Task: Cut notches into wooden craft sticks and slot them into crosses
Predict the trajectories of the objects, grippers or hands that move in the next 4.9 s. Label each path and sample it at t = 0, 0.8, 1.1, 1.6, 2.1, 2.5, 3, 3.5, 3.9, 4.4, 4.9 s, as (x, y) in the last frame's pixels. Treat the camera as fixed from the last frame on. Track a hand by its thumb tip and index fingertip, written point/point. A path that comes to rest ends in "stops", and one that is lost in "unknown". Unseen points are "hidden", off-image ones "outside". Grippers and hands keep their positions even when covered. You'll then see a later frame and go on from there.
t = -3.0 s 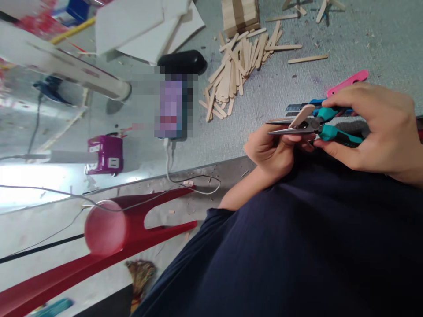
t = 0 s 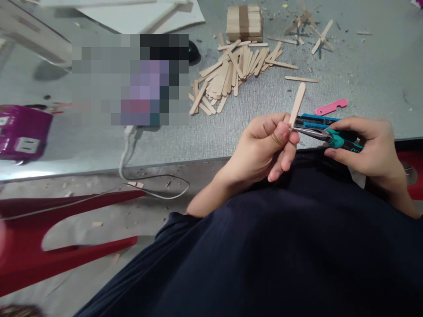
notched wooden craft stick: (297, 106) (296, 107) (271, 92) (282, 100) (282, 97) (321, 136) (320, 141) (321, 145) (331, 149) (324, 159) (326, 158)
teal needle-nose pliers: (330, 137) (371, 104) (376, 99) stops
blue utility knife: (320, 122) (320, 122) (320, 122) (319, 119) (363, 101) (332, 154) (322, 160) (325, 162) (328, 166) (331, 168) (336, 168)
left hand: (303, 117)/(291, 145) (301, 126)/(287, 146) (285, 108)/(278, 118) (295, 115)/(279, 112) (292, 118)/(282, 121) (308, 153)/(289, 170) (312, 169)/(298, 177) (314, 171)/(290, 182) (321, 174)/(301, 184) (314, 181)/(304, 191) (316, 187)/(314, 191)

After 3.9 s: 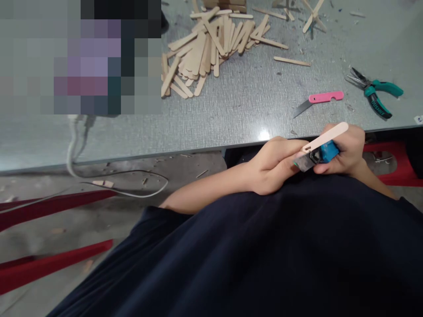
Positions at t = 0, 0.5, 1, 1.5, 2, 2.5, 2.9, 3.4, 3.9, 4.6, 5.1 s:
notched wooden craft stick: (325, 137) (318, 147) (321, 146) (324, 143) (318, 148) (322, 150) (320, 148) (313, 149) (311, 140) (319, 141) (318, 147)
left hand: (315, 163)/(293, 175) (309, 171)/(297, 182) (312, 177)/(308, 182) (312, 172)/(303, 173) (307, 175)/(300, 175) (307, 181)/(311, 182) (306, 182)/(301, 180) (307, 177)/(294, 173) (301, 162)/(283, 171) (309, 170)/(295, 170) (312, 176)/(292, 173)
right hand: (309, 178)/(320, 150) (305, 179)/(323, 150) (307, 176)/(323, 149) (303, 174)/(322, 149) (300, 177)/(318, 149) (299, 177)/(319, 151) (295, 176)/(318, 150) (298, 178)/(318, 149) (303, 169)/(314, 148) (307, 172)/(315, 150) (298, 177)/(319, 150)

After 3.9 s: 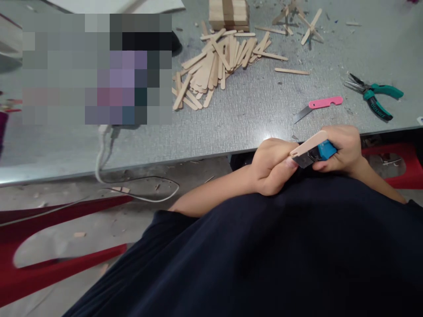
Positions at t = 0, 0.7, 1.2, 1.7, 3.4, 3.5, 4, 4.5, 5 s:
notched wooden craft stick: (309, 144) (317, 144) (317, 150) (312, 149) (305, 137) (302, 133) (293, 124) (300, 127) (282, 105)
blue utility knife: (323, 151) (322, 155) (322, 158) (325, 154) (318, 148) (317, 145) (316, 141) (316, 142) (319, 136)
left hand: (300, 165)/(285, 174) (308, 172)/(296, 173) (310, 177)/(293, 175) (304, 169)/(288, 177) (302, 160)/(290, 171) (299, 158)/(285, 168) (298, 150)/(278, 162) (296, 155)/(279, 166) (288, 121)/(269, 150)
right hand: (305, 172)/(316, 151) (308, 174)/(317, 153) (299, 179)/(321, 153) (303, 173)/(324, 153) (298, 166)/(318, 151) (304, 164)/(321, 148) (292, 153)/(320, 146) (291, 160)/(319, 145) (300, 151)/(315, 139)

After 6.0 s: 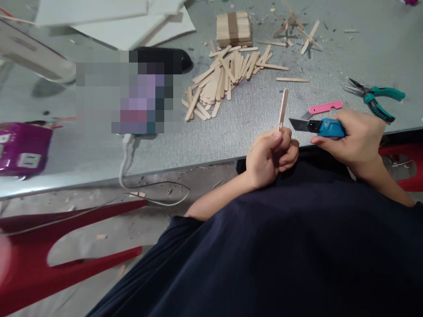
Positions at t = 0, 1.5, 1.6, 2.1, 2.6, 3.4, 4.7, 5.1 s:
notched wooden craft stick: (283, 110) (297, 118) (308, 121) (332, 161) (325, 180) (328, 180) (308, 123) (308, 121)
teal needle-nose pliers: (368, 93) (374, 90) (385, 82) (355, 136) (338, 146) (337, 148) (325, 150) (324, 151)
left hand: (291, 123)/(273, 154) (301, 130)/(306, 149) (303, 129)/(308, 142) (327, 149)/(302, 167) (323, 168)/(296, 173) (324, 170)/(297, 175) (308, 137)/(302, 134) (310, 136)/(301, 135)
right hand: (310, 140)/(339, 136) (361, 99)/(371, 91) (368, 89)/(378, 84) (334, 136)/(332, 121) (320, 144)/(324, 129) (326, 142)/(328, 129) (309, 154)/(313, 154) (306, 158)/(308, 154)

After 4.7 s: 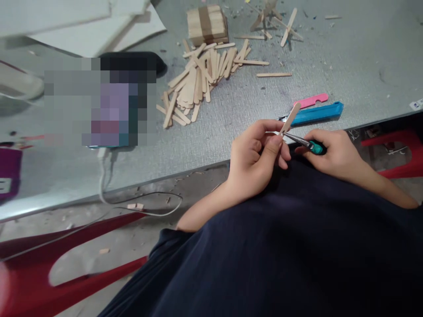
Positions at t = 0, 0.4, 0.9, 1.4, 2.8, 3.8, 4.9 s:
notched wooden craft stick: (290, 120) (288, 118) (287, 118) (287, 118) (289, 122) (295, 137) (292, 139)
teal needle-nose pliers: (312, 146) (309, 148) (308, 148) (308, 147) (311, 149) (309, 157) (315, 149)
left hand: (289, 135)/(286, 131) (289, 134)/(285, 132) (287, 135)/(288, 130) (285, 135)/(286, 125) (291, 137)/(286, 133) (295, 159)/(297, 150) (311, 165)/(300, 147)
right hand: (298, 151)/(303, 150) (295, 155)/(297, 151) (297, 153)/(298, 153) (297, 152)/(300, 151) (302, 151)/(300, 151) (295, 161)/(298, 162) (310, 141)/(310, 144)

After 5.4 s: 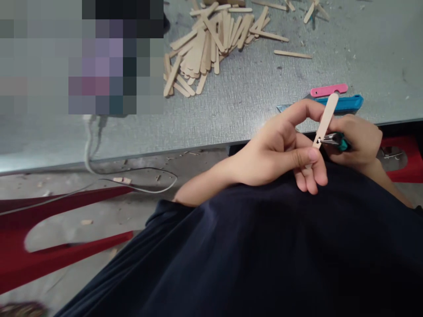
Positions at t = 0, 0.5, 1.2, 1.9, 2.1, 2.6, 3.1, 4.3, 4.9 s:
notched wooden craft stick: (326, 121) (330, 119) (305, 98) outside outside outside outside (295, 19) (295, 36)
teal needle-nose pliers: (338, 141) (329, 153) (383, 76) (398, 69) stops
wooden craft stick: (293, 54) (293, 54) (293, 54) (293, 54) (293, 54) outside (277, 13) (284, 48) (285, 58)
left hand: (346, 158)/(330, 135) (326, 129)/(321, 139) (297, 118)/(305, 88) outside outside (264, 12)/outside (289, 36)/(282, 2) (296, 60)/(295, 14) (294, 65)/(305, 26)
right hand: (318, 139)/(321, 142) (308, 165)/(312, 166) (364, 82)/(369, 77) (290, 105)/(299, 98) (290, 68)/(294, 62) (295, 1)/(288, 9) (273, 25)/(274, 34) (287, 52)/(273, 55) (291, 60)/(268, 56)

